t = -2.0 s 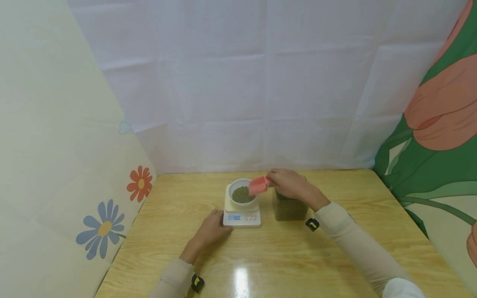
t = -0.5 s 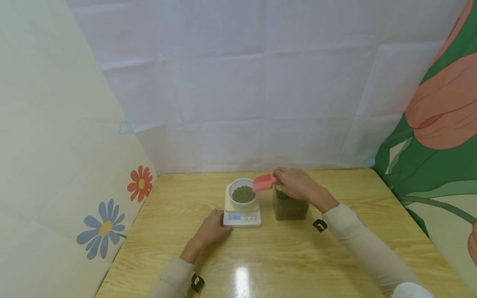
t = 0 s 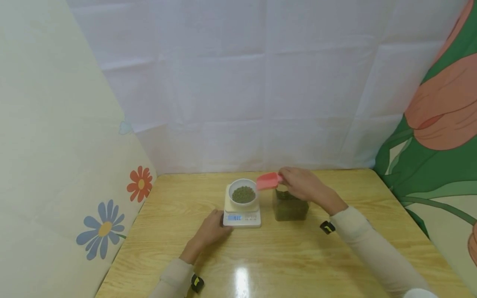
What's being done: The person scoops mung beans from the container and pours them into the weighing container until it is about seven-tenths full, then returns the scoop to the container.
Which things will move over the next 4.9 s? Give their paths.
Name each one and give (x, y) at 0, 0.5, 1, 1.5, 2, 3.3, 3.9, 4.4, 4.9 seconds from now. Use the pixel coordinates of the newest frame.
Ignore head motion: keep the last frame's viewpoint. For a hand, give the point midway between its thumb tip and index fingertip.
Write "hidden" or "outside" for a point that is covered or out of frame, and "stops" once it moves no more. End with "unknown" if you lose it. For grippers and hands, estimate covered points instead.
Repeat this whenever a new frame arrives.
pink plastic scoop: (268, 181) (277, 181) (285, 180) (291, 180) (295, 183) (294, 188) (292, 189) (290, 190) (288, 191)
right hand: (282, 182) (293, 183) (300, 182) (307, 182) (311, 185) (308, 187) (305, 189) (303, 190) (300, 191)

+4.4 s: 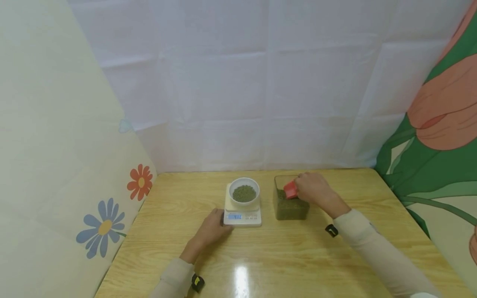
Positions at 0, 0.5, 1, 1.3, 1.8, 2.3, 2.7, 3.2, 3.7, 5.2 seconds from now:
right hand: (304, 189) (301, 190) (298, 191) (295, 193) (295, 191) (295, 193) (295, 193) (295, 193) (297, 189) (300, 187)

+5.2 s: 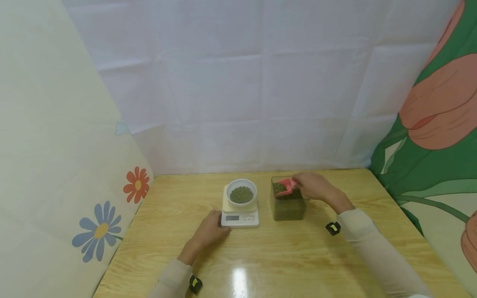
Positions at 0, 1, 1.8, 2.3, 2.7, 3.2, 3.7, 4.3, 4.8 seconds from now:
pink plastic scoop: (285, 187) (286, 186) (288, 184) (289, 183) (289, 182) (287, 179) (282, 176) (276, 176) (272, 177)
right hand: (296, 188) (300, 188) (302, 185) (303, 185) (304, 185) (303, 182) (296, 179) (290, 178) (286, 179)

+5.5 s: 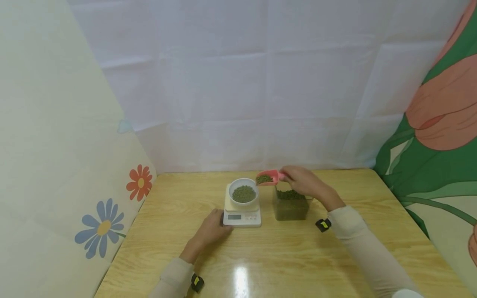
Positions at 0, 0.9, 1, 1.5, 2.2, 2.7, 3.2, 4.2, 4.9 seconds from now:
pink plastic scoop: (269, 178) (260, 181) stops
right hand: (282, 180) (273, 182) (272, 182) stops

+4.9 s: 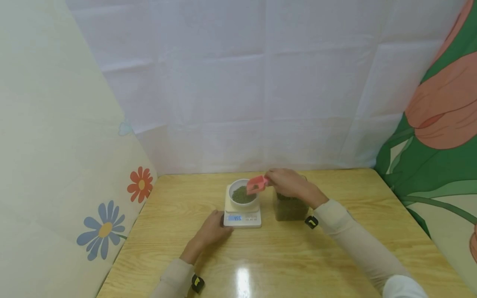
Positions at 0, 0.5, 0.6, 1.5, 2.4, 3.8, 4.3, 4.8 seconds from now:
pink plastic scoop: (257, 185) (257, 185) (257, 184) (262, 183) (278, 178) (299, 181) (301, 186) (300, 188)
right hand: (268, 184) (269, 185) (269, 185) (274, 184) (292, 178) (312, 180) (315, 184) (312, 187)

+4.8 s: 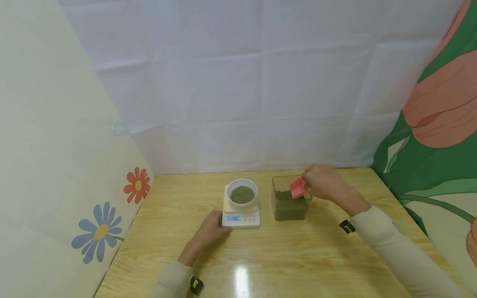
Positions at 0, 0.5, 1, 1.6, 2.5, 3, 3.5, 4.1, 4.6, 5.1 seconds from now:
pink plastic scoop: (298, 188) (296, 191) (293, 193) (291, 194) (288, 195) (288, 194) (288, 193) (287, 192) (286, 191) (285, 189)
right hand: (310, 186) (308, 192) (300, 197) (301, 196) (300, 196) (297, 197) (297, 195) (298, 192) (297, 190) (296, 188)

